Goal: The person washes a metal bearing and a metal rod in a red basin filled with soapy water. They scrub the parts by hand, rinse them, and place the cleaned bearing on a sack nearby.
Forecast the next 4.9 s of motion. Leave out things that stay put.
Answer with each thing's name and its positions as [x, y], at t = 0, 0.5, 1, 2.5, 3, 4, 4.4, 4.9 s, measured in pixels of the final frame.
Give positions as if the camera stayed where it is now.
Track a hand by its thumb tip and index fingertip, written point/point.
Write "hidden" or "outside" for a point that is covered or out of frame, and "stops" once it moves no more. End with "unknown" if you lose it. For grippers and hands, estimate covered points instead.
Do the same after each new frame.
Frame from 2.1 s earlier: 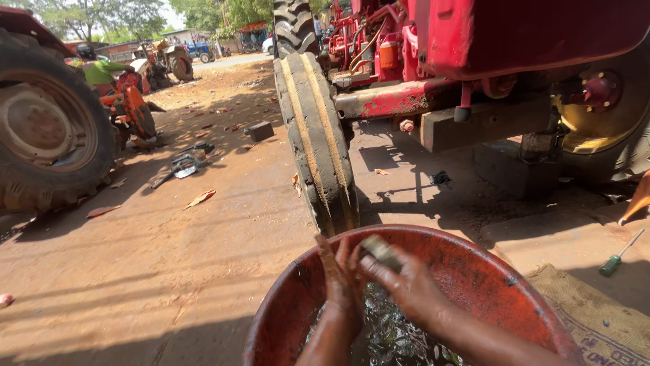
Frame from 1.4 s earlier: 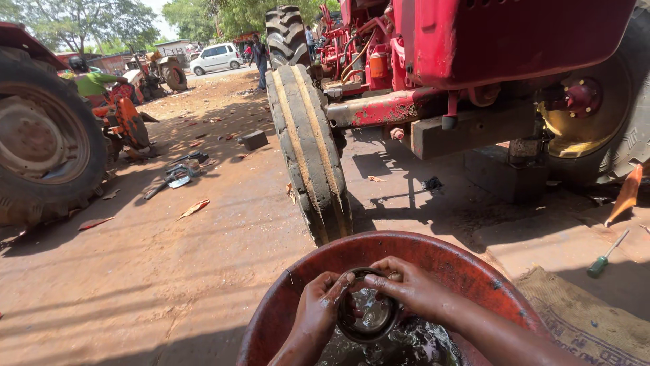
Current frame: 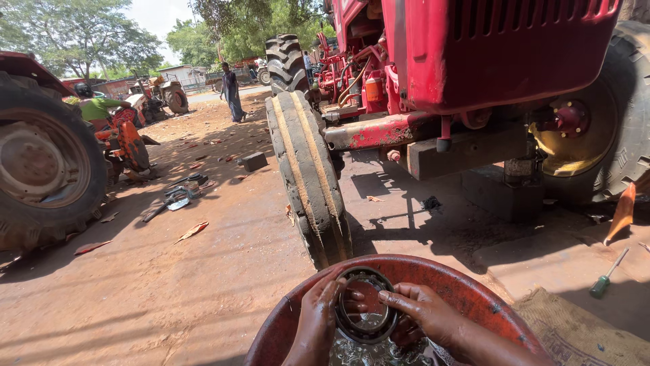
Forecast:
round metal bearing: [365, 305] [367, 309] [367, 316] [381, 339] [385, 344] [368, 325] [363, 324] [360, 319]
left hand: [340, 276]/[348, 268] [345, 303]/[351, 295] [347, 306]/[349, 299] [353, 314]/[359, 317] [367, 318]/[365, 312] [337, 276]/[366, 275] [336, 278]/[349, 262] [330, 277]/[348, 258]
right hand: [383, 292]/[381, 302] [388, 300]/[387, 297] [388, 306]/[384, 301] [393, 320]/[382, 309] [393, 328]/[384, 319] outside/[356, 282] outside/[359, 295] outside/[368, 289]

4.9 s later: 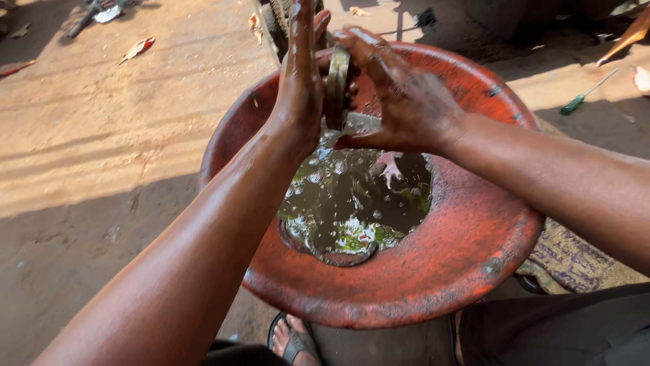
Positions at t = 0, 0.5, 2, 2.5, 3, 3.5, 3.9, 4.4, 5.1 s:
round metal bearing: [337, 88] [346, 90] [349, 89] [352, 95] [349, 104] [348, 111] [359, 126] [350, 107] [346, 91]
left hand: [297, 11]/[324, 17] [303, 0]/[332, 27] outside/[326, 26] [297, 5]/[328, 34] [306, 18]/[329, 42] [310, 29]/[331, 48] [329, 46]/[344, 62] [313, 32]/[353, 51] [299, 9]/[318, 34]
right hand: [346, 150]/[349, 43] [340, 135]/[357, 32] [346, 108]/[358, 24] [369, 50]/[358, 119] [372, 52]/[363, 76] [372, 67]/[360, 84] [368, 75]/[354, 72] [351, 158]/[336, 54] [367, 51]/[353, 76]

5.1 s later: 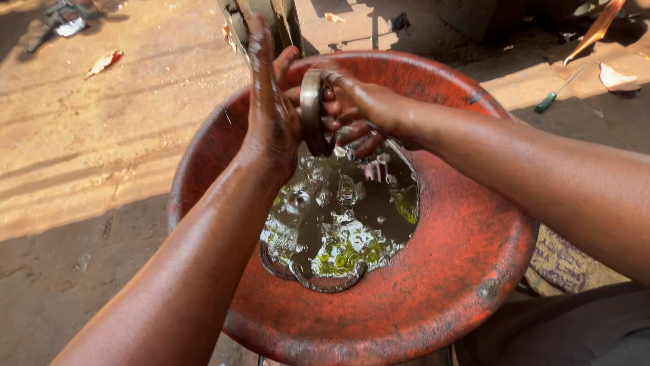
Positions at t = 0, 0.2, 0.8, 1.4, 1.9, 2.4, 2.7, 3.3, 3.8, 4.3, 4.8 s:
round metal bearing: [316, 112] [312, 116] [317, 113] [323, 126] [328, 118] [330, 117] [325, 121] [330, 122] [331, 125] [339, 118] [332, 114]
left hand: [259, 35]/[286, 55] [256, 31]/[284, 56] [266, 38]/[293, 57] [273, 41]/[304, 65] [278, 36]/[299, 62] [276, 34]/[304, 61] [290, 39]/[338, 93] [290, 44]/[309, 64] [289, 46]/[299, 74] [292, 45]/[322, 58] [288, 37]/[311, 64]
right hand: [334, 71]/[325, 94] [333, 118]/[340, 43] [335, 70]/[343, 45] [340, 80]/[350, 61] [350, 58]/[351, 81] [325, 124]/[329, 61] [345, 93]/[353, 51] [359, 61]/[355, 61] [336, 73]/[352, 70] [330, 117]/[349, 77] [340, 76]/[335, 95]

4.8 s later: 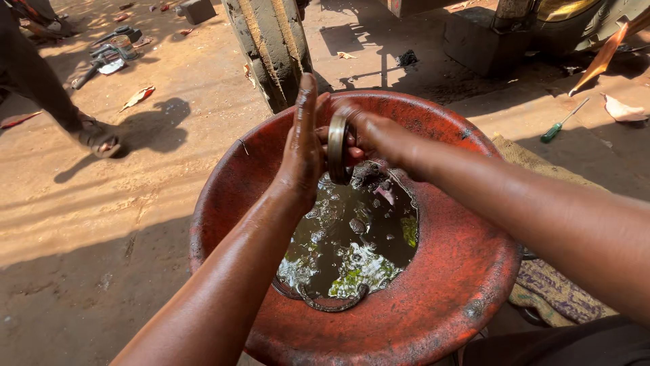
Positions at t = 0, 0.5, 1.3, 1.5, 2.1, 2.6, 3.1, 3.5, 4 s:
round metal bearing: [341, 144] [327, 143] [321, 150] [318, 150] [321, 141] [329, 149] [332, 163] [341, 187] [340, 185]
left hand: [303, 81]/[322, 99] [289, 95]/[311, 99] [285, 86]/[308, 103] [284, 87]/[311, 100] [278, 85]/[310, 89] [283, 74]/[318, 87] [314, 98]/[341, 138] [343, 130]/[355, 153] [341, 128]/[351, 150]
right hand: [349, 110]/[345, 125] [330, 193]/[321, 102] [338, 120]/[341, 111] [321, 168]/[330, 101] [332, 146]/[344, 115] [325, 196]/[310, 111] [368, 130]/[377, 133] [367, 138]/[378, 130] [361, 140]/[374, 133]

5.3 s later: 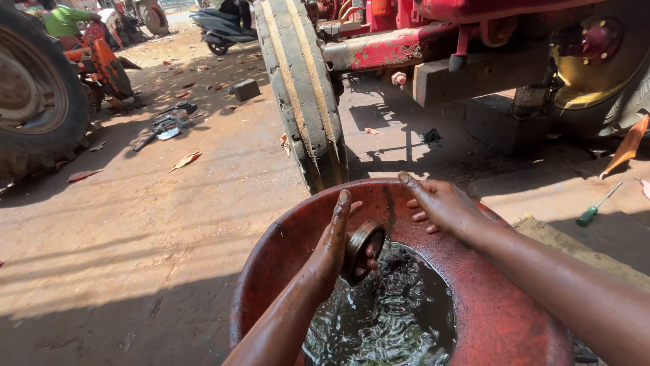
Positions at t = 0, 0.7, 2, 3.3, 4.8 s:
round metal bearing: [363, 253] [363, 277] [351, 263] [361, 279] [369, 290]
dark wet scrubbing rag: [396, 264] [396, 264] hidden [368, 271] [360, 258]
left hand: [342, 198]/[359, 209] [352, 220]/[361, 230] [352, 249]/[347, 249] [344, 229]/[348, 253] [358, 271]/[345, 260]
right hand: [405, 181]/[410, 198] [386, 197]/[389, 208] [394, 295]/[389, 278] [362, 261]/[354, 251] [370, 257]/[369, 245]

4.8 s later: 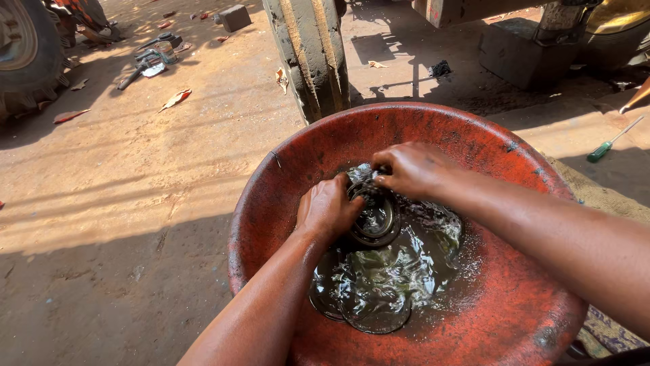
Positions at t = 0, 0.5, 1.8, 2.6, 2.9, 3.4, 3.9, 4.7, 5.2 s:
round metal bearing: [372, 218] [368, 219] [373, 214] [375, 219] [375, 218] [373, 218] [371, 215] [370, 210] [364, 204]
dark wet scrubbing rag: [364, 183] [365, 184] [362, 181] [381, 186] [374, 183] [409, 217] [386, 204] [394, 203] [389, 207]
right hand: [374, 185]/[373, 172] [372, 184]/[375, 169] [369, 186]/[369, 167] [381, 189]/[385, 174] [386, 193]/[389, 182] [416, 217]/[401, 200] [394, 198]/[389, 187] [393, 192]/[394, 183] [393, 197]/[398, 191]

